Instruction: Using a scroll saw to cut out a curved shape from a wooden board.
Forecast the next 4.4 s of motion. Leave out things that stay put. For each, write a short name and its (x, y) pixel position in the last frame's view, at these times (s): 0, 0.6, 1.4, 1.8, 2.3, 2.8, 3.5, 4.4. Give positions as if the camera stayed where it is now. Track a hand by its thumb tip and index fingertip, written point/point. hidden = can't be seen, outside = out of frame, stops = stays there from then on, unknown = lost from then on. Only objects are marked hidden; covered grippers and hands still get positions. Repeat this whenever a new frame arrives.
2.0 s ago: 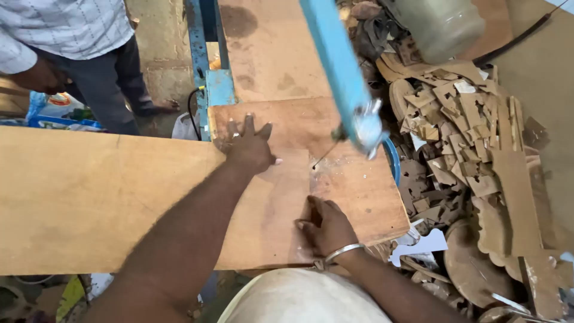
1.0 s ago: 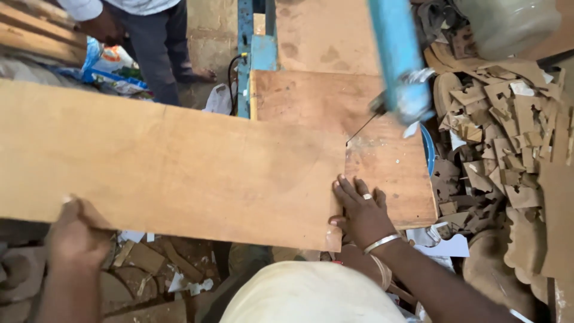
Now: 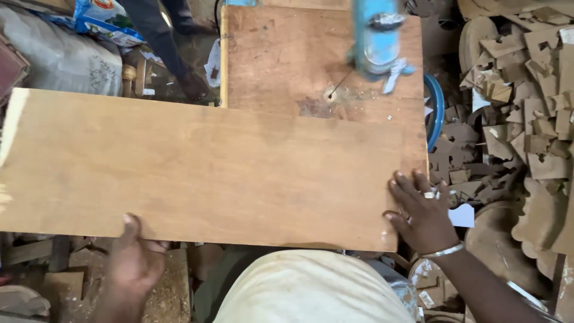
long plywood board: (205, 175) (300, 175) (350, 162) (375, 158) (379, 163) (373, 168) (340, 169) (334, 160)
left hand: (127, 211)/(152, 205) (239, 229)/(249, 241) (226, 137)/(199, 106) (253, 137)/(228, 106) (262, 138)/(244, 107) (281, 122)/(269, 88) (275, 118)/(254, 89) (295, 105)/(283, 78)
right hand: (386, 216)/(392, 182) (466, 207)/(463, 211) (510, 191)/(512, 189) (500, 217)/(482, 215) (463, 202)/(449, 198) (463, 207)/(449, 205) (430, 208)/(418, 206) (422, 207)/(415, 228)

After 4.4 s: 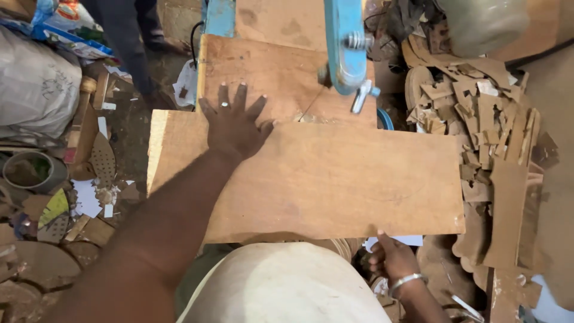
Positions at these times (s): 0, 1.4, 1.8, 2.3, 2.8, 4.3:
long plywood board: (305, 179) (290, 176) stops
right hand: (381, 229)/(374, 249) (331, 142)/(323, 123) stops

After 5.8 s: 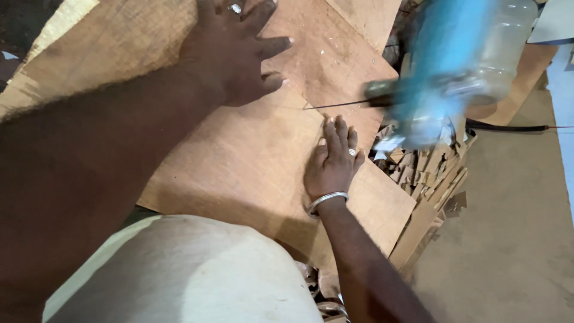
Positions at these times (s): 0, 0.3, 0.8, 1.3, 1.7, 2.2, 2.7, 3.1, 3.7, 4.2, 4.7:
long plywood board: (254, 154) (254, 155) (255, 155) (256, 154) (258, 153) (259, 152) (259, 151) (265, 149) (273, 142) stops
left hand: (281, 81)/(287, 35) (282, 80)/(288, 36) (282, 79)/(290, 35) (284, 80)/(293, 35) (285, 78)/(292, 35) (285, 76)/(294, 32) (286, 74)/(295, 32) (287, 70)/(297, 25) (299, 66)/(308, 27) stops
right hand: (323, 148)/(327, 121) (323, 149)/(328, 121) (325, 149)/(330, 122) (325, 148)/(330, 122) (326, 148)/(331, 121) (326, 145)/(330, 121) (327, 144)/(331, 117) (329, 143)/(332, 121) (338, 135)/(342, 113) (341, 135)/(347, 109) (341, 133)/(347, 112)

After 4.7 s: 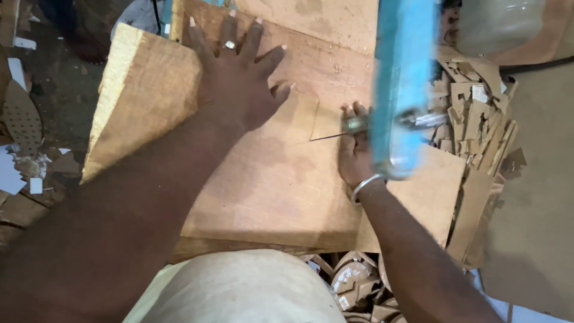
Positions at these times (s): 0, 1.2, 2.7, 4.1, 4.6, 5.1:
long plywood board: (283, 160) (286, 164) (283, 159) (286, 151) stops
left hand: (287, 85)/(280, 43) (283, 84)/(269, 38) (284, 78)/(271, 37) unknown
right hand: (346, 132)/(346, 109) (346, 126)/(345, 103) (342, 123)/(343, 101) (344, 116)/(345, 94) stops

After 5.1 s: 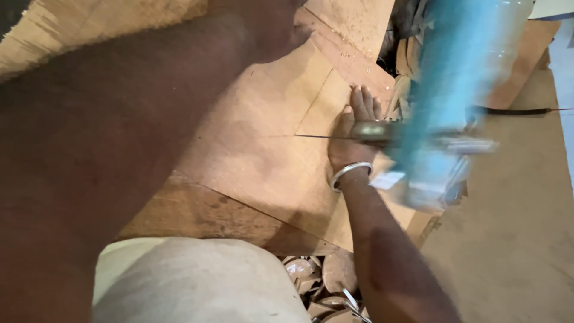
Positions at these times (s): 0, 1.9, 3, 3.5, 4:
long plywood board: (280, 127) (284, 123) (284, 123) (287, 119) (288, 115)
left hand: (311, 35)/(305, 1) (318, 28)/outside (267, 139)/(278, 101) (268, 136)/(280, 97) (269, 134)/(282, 95)
right hand: (348, 111)/(355, 90) (354, 106)/(366, 82) (354, 108)/(361, 89) (361, 105)/(366, 88) (363, 104)/(368, 86)

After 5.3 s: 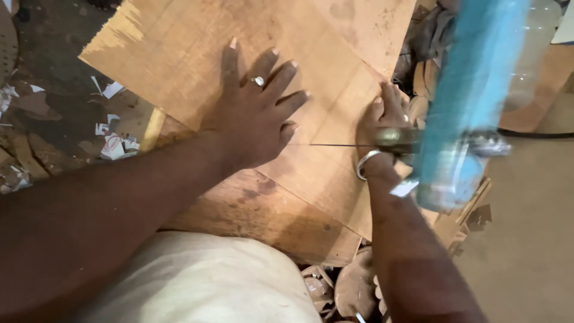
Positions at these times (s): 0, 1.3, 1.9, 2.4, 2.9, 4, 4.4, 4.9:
long plywood board: (312, 117) (317, 110) (317, 110) (318, 108) (318, 104) (319, 100) (318, 95) (307, 92)
left hand: (292, 125)/(304, 88) (294, 120)/(304, 82) (298, 116)/(306, 78) (297, 114)/(307, 75) (298, 112)/(308, 74) (300, 109)/(310, 68) (302, 123)/(315, 87) (301, 118)/(314, 89)
right hand: (379, 99)/(383, 80) (381, 97)/(388, 79) (382, 94)/(388, 77) (381, 92)/(388, 74) (384, 89)/(391, 73) (384, 84)/(391, 67) (382, 81)/(391, 65) (316, 146)/(335, 121)

